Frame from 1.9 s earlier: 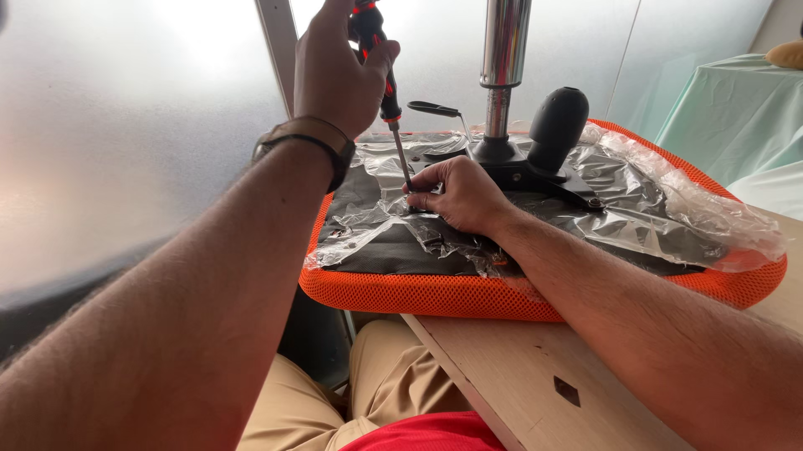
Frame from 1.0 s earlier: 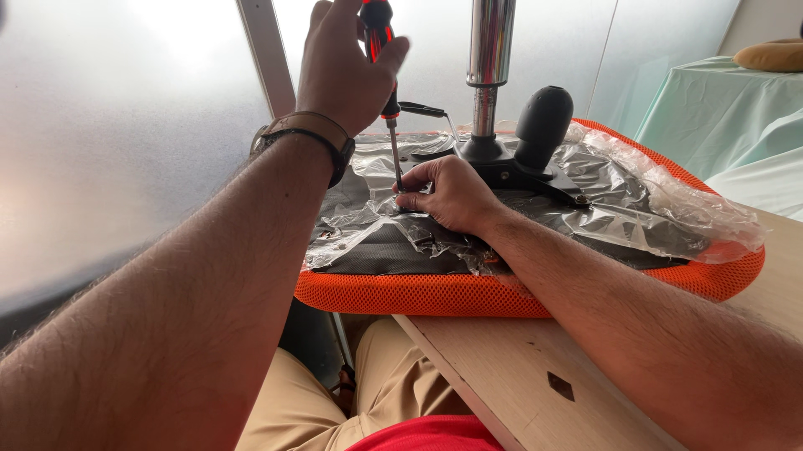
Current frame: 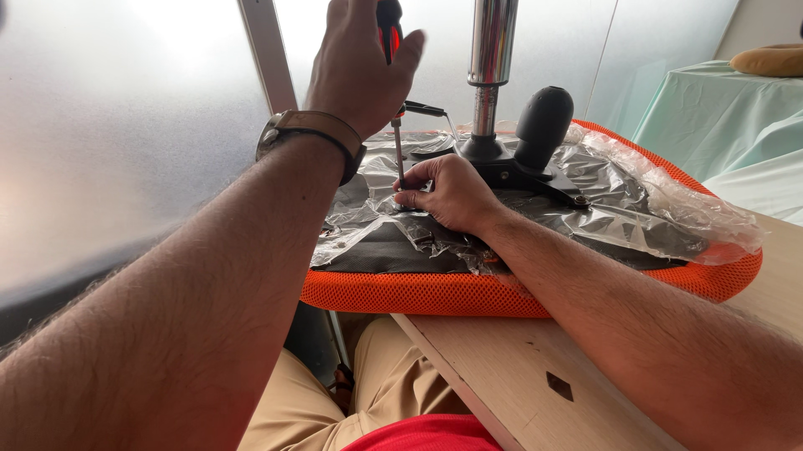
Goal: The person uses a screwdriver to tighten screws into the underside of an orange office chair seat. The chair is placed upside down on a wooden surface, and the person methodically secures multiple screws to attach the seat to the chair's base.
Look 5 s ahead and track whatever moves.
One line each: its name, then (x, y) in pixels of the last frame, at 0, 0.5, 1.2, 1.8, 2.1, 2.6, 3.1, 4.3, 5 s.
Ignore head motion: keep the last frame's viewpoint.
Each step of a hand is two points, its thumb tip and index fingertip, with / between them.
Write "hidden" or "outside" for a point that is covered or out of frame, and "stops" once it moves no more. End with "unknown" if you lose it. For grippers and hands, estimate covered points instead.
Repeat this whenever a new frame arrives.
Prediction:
left hand: (411, 41)/outside (400, 46)/(363, 5) (421, 36)/outside (406, 29)/(398, 12) (401, 39)/(393, 22) (393, 30)/(380, 11) (397, 39)/outside (389, 46)/outside (374, 20)/outside

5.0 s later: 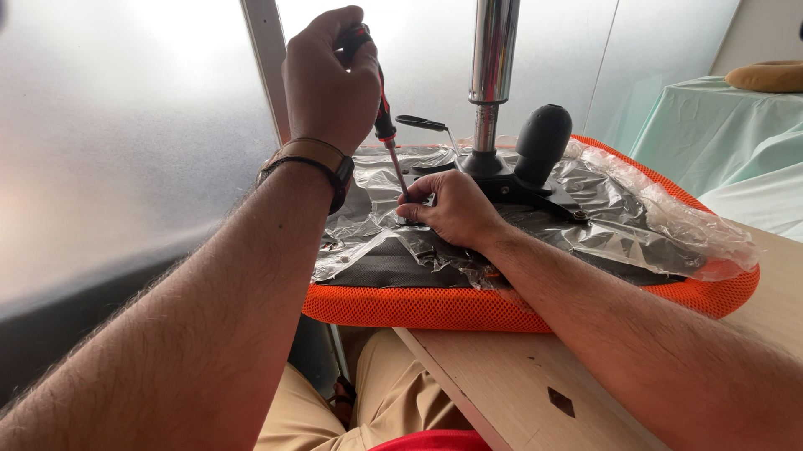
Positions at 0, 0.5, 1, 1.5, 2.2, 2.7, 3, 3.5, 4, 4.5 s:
red and black screwdriver: (383, 120) (392, 120) (391, 122) (401, 118) (388, 118) (384, 116) (385, 117) (376, 117) (390, 115) (386, 115)
left hand: (371, 37)/(360, 4) (389, 64)/(380, 8) (394, 70)/(374, 7) (422, 64)/(402, 21) (379, 56)/outside (373, 66)/(360, 24) (398, 63)/(363, 25) (384, 62)/(357, 27) (395, 70)/(377, 26) (378, 58)/(377, 15)

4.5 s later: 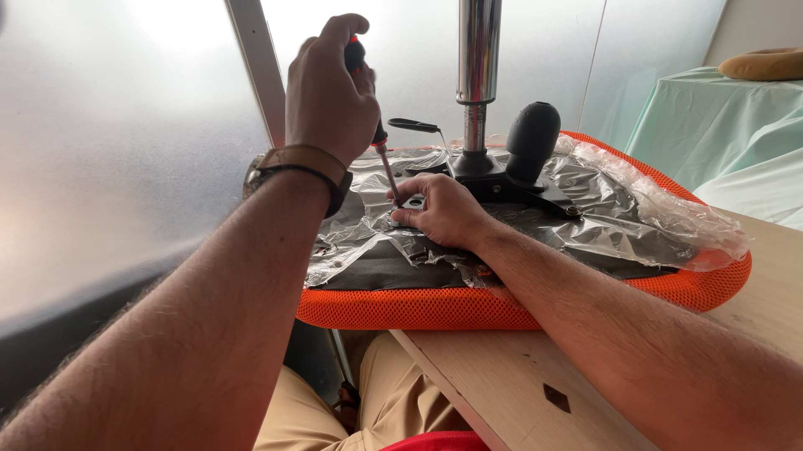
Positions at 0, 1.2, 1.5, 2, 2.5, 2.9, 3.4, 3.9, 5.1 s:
left hand: (364, 67)/(361, 25) (397, 64)/(367, 14) (400, 68)/(378, 33) (398, 71)/(373, 38) (381, 77)/(367, 40) (377, 72)/(362, 36) (404, 70)/(375, 40) (391, 63)/(363, 29) (367, 63)/(365, 14)
right hand: (391, 220)/(390, 202) (391, 218)/(391, 213) (385, 222)/(398, 217) (390, 221)/(397, 218) (390, 223)/(398, 194) (389, 222)/(395, 214) (388, 217)/(389, 201) (395, 216)/(392, 215) (388, 220)/(394, 214)

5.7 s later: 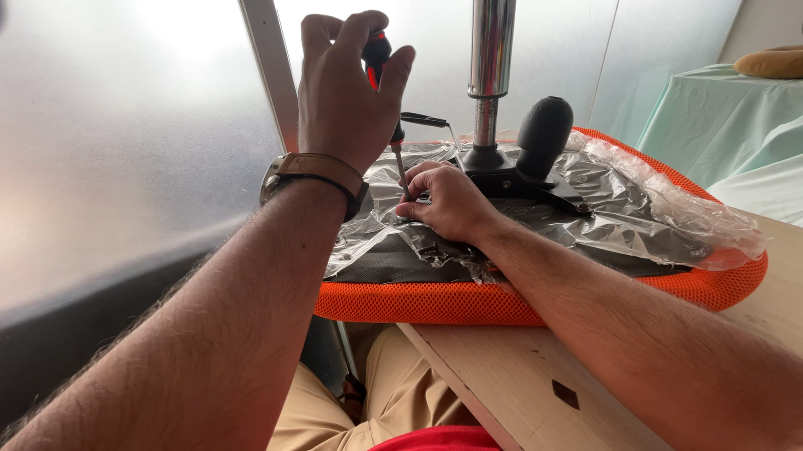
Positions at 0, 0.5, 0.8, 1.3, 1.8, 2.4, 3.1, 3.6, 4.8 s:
red and black screwdriver: (393, 118) (381, 124) (393, 118) (393, 118) (391, 120) (389, 119) (387, 120) (414, 122) (398, 118)
left hand: (402, 60)/(377, 28) (382, 61)/(363, 30) (392, 59)/(381, 17) (405, 66)/(383, 22) (396, 64)/(388, 17) (390, 79)/(376, 19) (394, 58)/(380, 26) (445, 63)/(417, 29) (403, 60)/(411, 13)

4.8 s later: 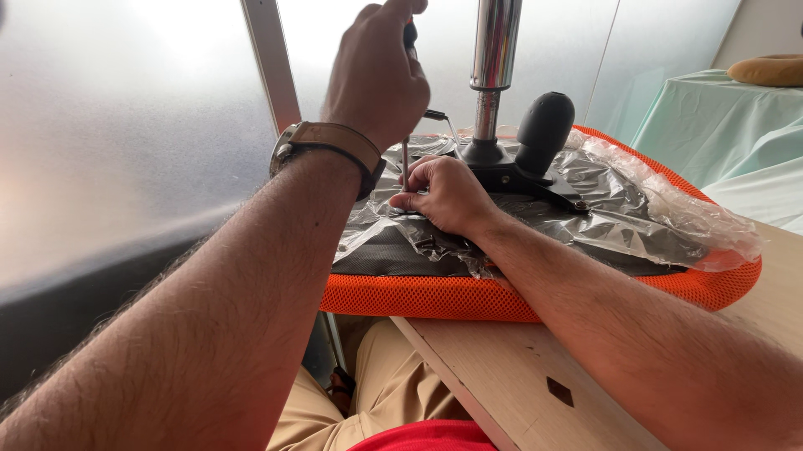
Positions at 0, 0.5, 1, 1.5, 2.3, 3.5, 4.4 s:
left hand: (412, 46)/outside (399, 48)/(402, 7) (396, 54)/(394, 5) (400, 48)/(408, 13) (403, 46)/(391, 5) (407, 50)/outside (378, 51)/(357, 4)
right hand: (392, 206)/(408, 203) (391, 208)/(404, 203) (392, 206)/(412, 202) (395, 209)/(416, 203) (397, 206)/(395, 203) (393, 203)/(402, 196) (401, 184)/(393, 160)

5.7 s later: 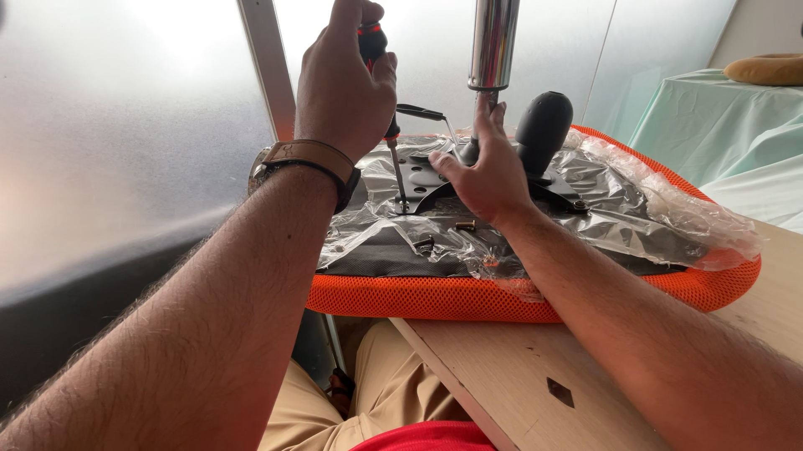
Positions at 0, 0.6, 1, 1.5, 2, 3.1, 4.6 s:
red and black screwdriver: (388, 114) (387, 111) (385, 114) (386, 115) (393, 118) (397, 118) (410, 118)
left hand: (392, 55)/(374, 12) (390, 55)/(374, 12) (389, 56)/(371, 15) (395, 56)/(371, 21) (396, 60)/(381, 28) (393, 53)/(360, 15) (431, 54)/(408, 33)
right hand: (436, 157)/(491, 98) (498, 69)/(600, 0) (505, 56)/(551, 24) (532, 118)/(576, 95) (437, 147)/(464, 85) (379, 145)/(396, 126) (389, 141)/(409, 119)

